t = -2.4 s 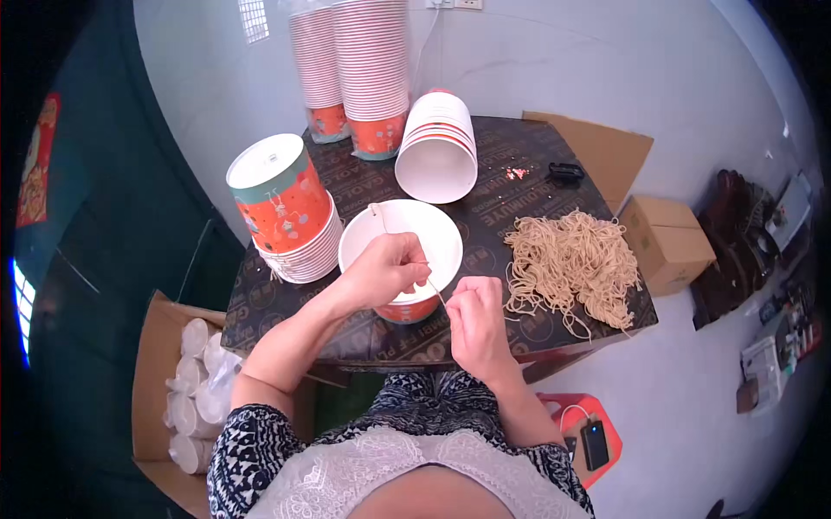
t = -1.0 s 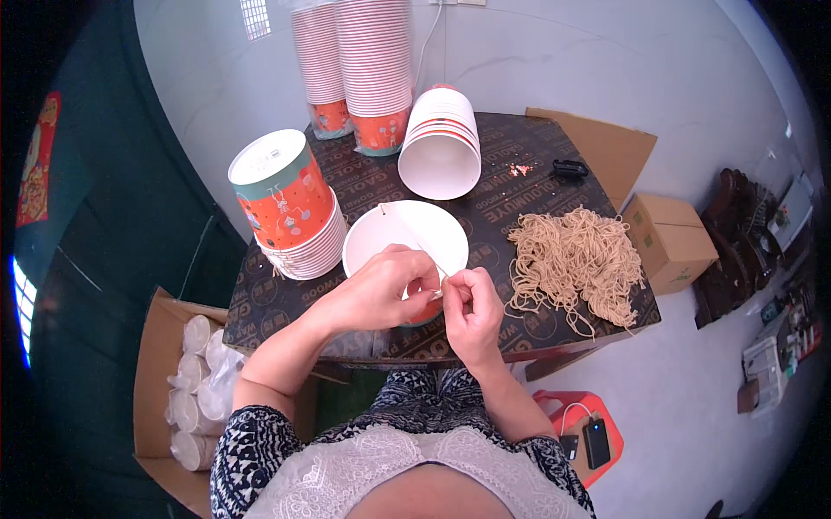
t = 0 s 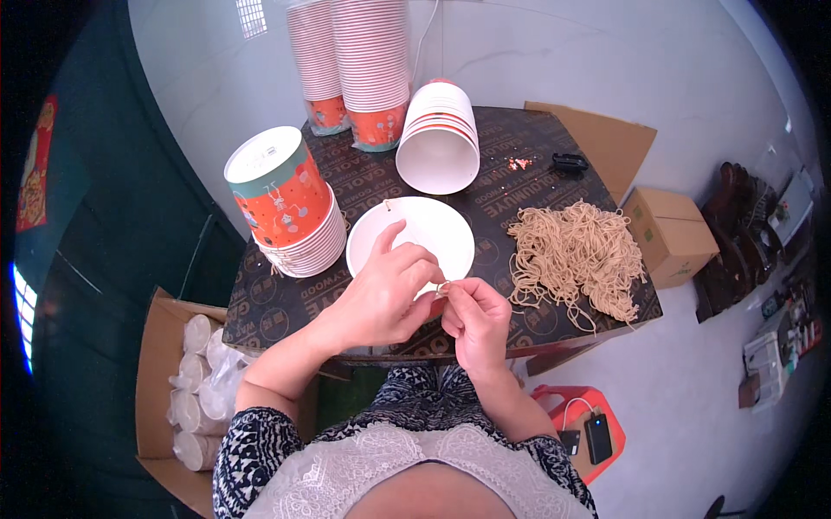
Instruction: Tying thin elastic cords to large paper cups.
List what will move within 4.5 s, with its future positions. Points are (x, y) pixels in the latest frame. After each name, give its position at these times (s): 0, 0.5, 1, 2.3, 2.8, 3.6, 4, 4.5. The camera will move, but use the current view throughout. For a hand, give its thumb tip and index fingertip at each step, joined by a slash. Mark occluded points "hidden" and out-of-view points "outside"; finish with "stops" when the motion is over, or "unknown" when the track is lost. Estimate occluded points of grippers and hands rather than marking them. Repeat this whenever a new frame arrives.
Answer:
large orange paper cup: (412, 256) (419, 262) (411, 257) (229, 145) (279, 178) stops
large orange paper cup: (438, 158) (438, 158) (438, 158) (438, 158) (438, 158) (440, 158) (441, 160) (429, 204)
thin tan elastic cord: (439, 283) (460, 272) (444, 260) hidden hidden hidden hidden hidden
left hand: (432, 295)/(436, 283) (417, 298)/(416, 302) (384, 278)/(345, 233) (248, 201)/(202, 135) (302, 231)/(278, 168) (420, 137)/(423, 129) (422, 135)/(425, 130) (409, 164)/(423, 152)
right hand: (454, 286)/(445, 291) (475, 281)/(472, 294) (446, 296)/(447, 284) (444, 296)/(435, 288) (438, 303)/(427, 295) (426, 312)/(418, 304) (425, 313)/(417, 305) (419, 314)/(415, 309)

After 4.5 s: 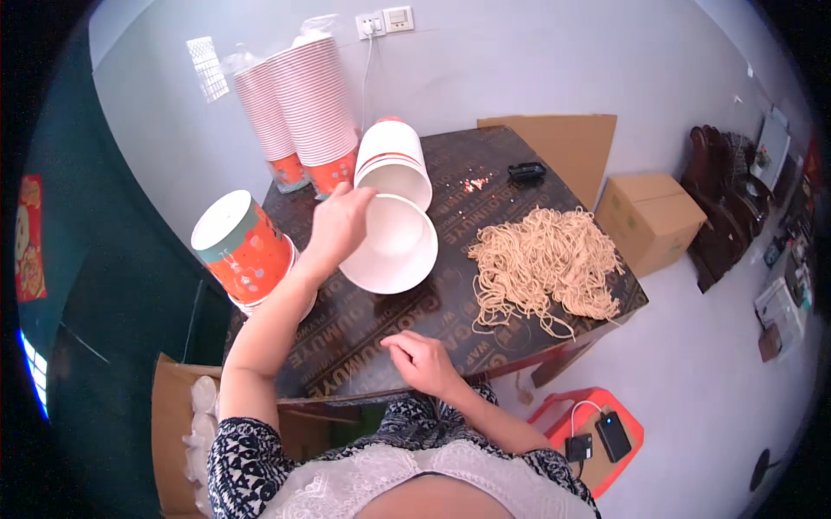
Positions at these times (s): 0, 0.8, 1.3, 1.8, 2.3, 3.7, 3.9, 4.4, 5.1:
large orange paper cup: (387, 243) (380, 284) stops
thin tan elastic cord: hidden hidden (482, 312) (464, 308) (439, 340) (437, 331) (435, 331) (427, 340) (424, 341)
left hand: (360, 209)/(371, 194) (338, 241)/(341, 228) (421, 363)/(423, 349) (446, 357)/(445, 351) (379, 378)/(378, 378) (366, 458)/(411, 420) (153, 417)/outside unknown
right hand: (391, 348)/(388, 344) (514, 326)/(514, 322) (469, 348)/(474, 347) (450, 352)/(449, 347) (500, 296)/(500, 296) (435, 328)/(439, 330) (437, 331)/(441, 330) (428, 338)/(432, 337) (426, 340)/(431, 338)

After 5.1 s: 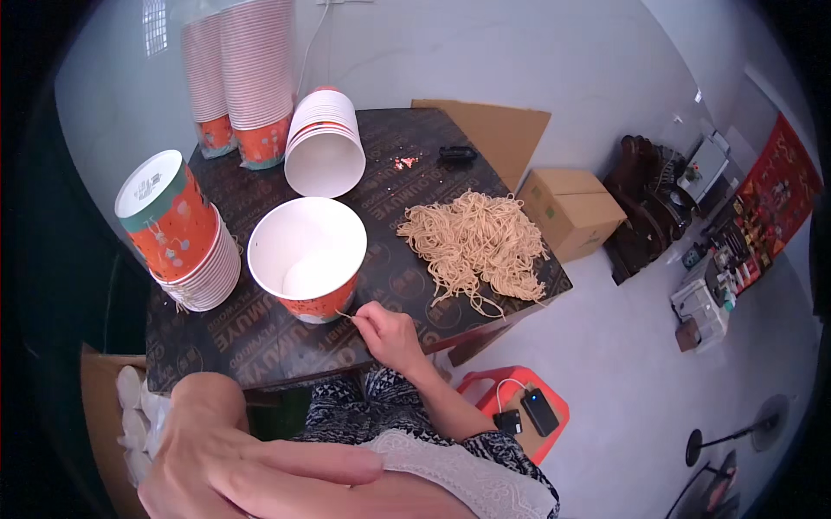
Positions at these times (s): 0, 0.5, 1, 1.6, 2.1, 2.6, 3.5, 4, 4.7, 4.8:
thin tan elastic cord: (355, 319) (377, 307) (388, 291) (368, 314) (358, 317) (388, 327) (387, 324) (388, 331) (396, 307) (395, 307)
right hand: (356, 318)/(361, 317) (378, 302)/(377, 307) (387, 285)/(386, 288) (371, 309)/(371, 311) (358, 319)/(357, 312) (375, 277)/(374, 279) (360, 261)/(356, 265) (361, 271)/(358, 274) (390, 258)/(379, 248) (383, 248)/(373, 242)

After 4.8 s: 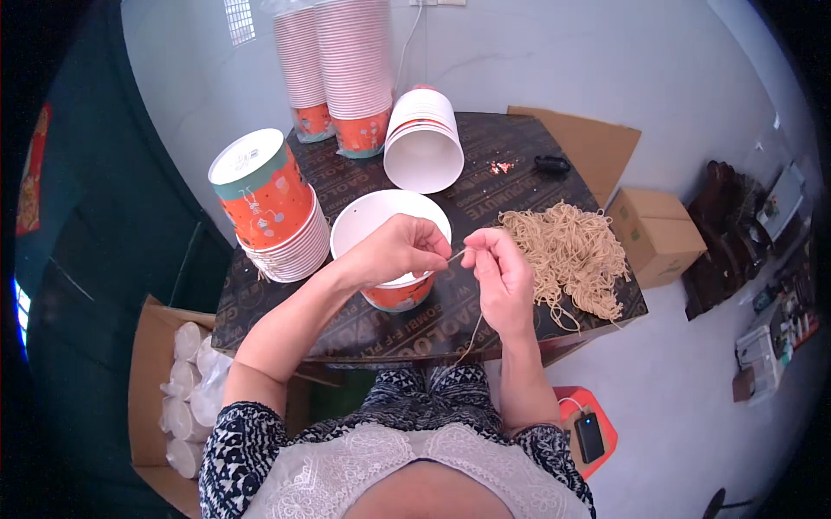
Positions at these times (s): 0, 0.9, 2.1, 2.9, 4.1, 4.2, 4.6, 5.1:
large orange paper cup: (392, 250) (395, 254) (400, 254) (415, 237) (411, 242) (412, 240) (412, 243) (416, 247)
thin tan elastic cord: (479, 305) (476, 321) (473, 335) (474, 331) (442, 278) (442, 277) (441, 271) (440, 279)
left hand: (443, 266)/(443, 260) (442, 258)/(442, 252) (443, 258)/(440, 252) (430, 249)/(429, 246) (420, 241)/(415, 244) (419, 239)/(414, 242) (423, 257)/(420, 253) (429, 272)/(429, 265)
right hand: (477, 246)/(468, 239) (453, 262)/(448, 247) (457, 257)/(459, 254) (452, 254)/(448, 231) (445, 279)/(448, 274) (447, 279)/(448, 276) (447, 272)/(450, 267) (444, 268)/(443, 269)

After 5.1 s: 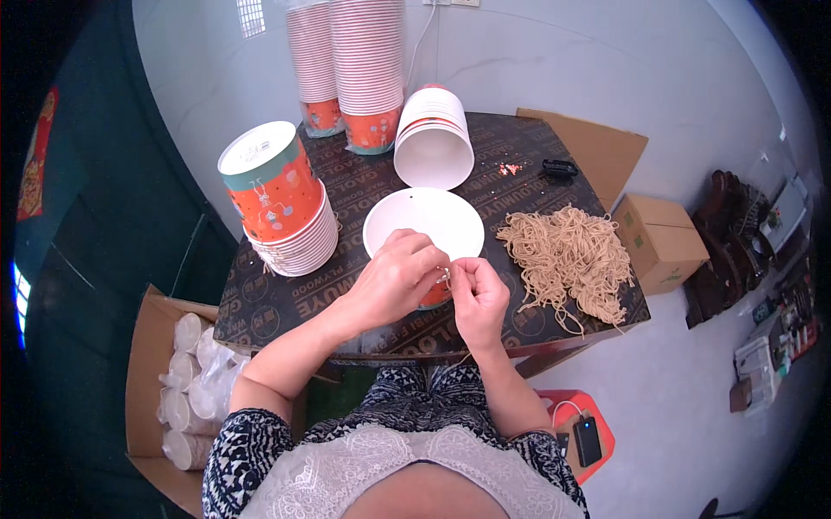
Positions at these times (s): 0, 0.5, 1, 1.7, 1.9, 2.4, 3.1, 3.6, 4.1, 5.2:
large orange paper cup: (423, 245) (423, 244) (421, 244) (417, 243) (416, 233) stops
thin tan elastic cord: (447, 278) (447, 282) (446, 277) (463, 297) (465, 283) (477, 298) stops
left hand: (436, 270)/(437, 264) (437, 275)/(434, 270) (440, 277)/(436, 277) (427, 265)/(423, 270) (433, 246)/(431, 246) (417, 325)/(420, 320) stops
right hand: (452, 267)/(450, 268) (450, 267)/(448, 267) (450, 267)/(449, 266) (479, 306)/(482, 305) (475, 293)/(480, 284) (572, 490)/(618, 458) outside/(568, 470) outside/(536, 497) (524, 499)/(561, 489) (434, 268)/(449, 227)

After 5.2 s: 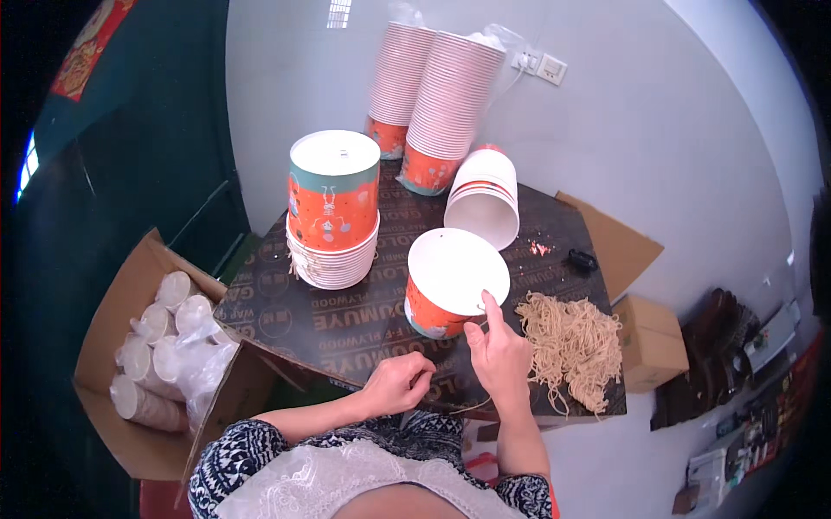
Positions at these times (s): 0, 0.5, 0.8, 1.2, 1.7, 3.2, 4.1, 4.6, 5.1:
large orange paper cup: (453, 283) (441, 293) (440, 327) (441, 337) (434, 288) (427, 274) stops
thin tan elastic cord: (482, 402) (482, 402) (482, 402) (493, 383) (509, 277) (458, 280) (445, 274) stops
left hand: (426, 374)/(431, 370) (381, 346)/(385, 344) (369, 337)/(395, 303) (383, 354)/(385, 342) (416, 324)/(410, 316) (448, 336)/(435, 345) (411, 303)/(410, 295) (412, 296)/(412, 292) (432, 299)/(443, 298)
right hand: (465, 326)/(488, 293) (491, 325)/(491, 310) (486, 316)/(482, 307) (496, 314)/(488, 311) (538, 307)/(531, 318) (456, 338)/(454, 335) (442, 317)/(450, 324) (441, 310)/(447, 319) (441, 305)/(446, 311)

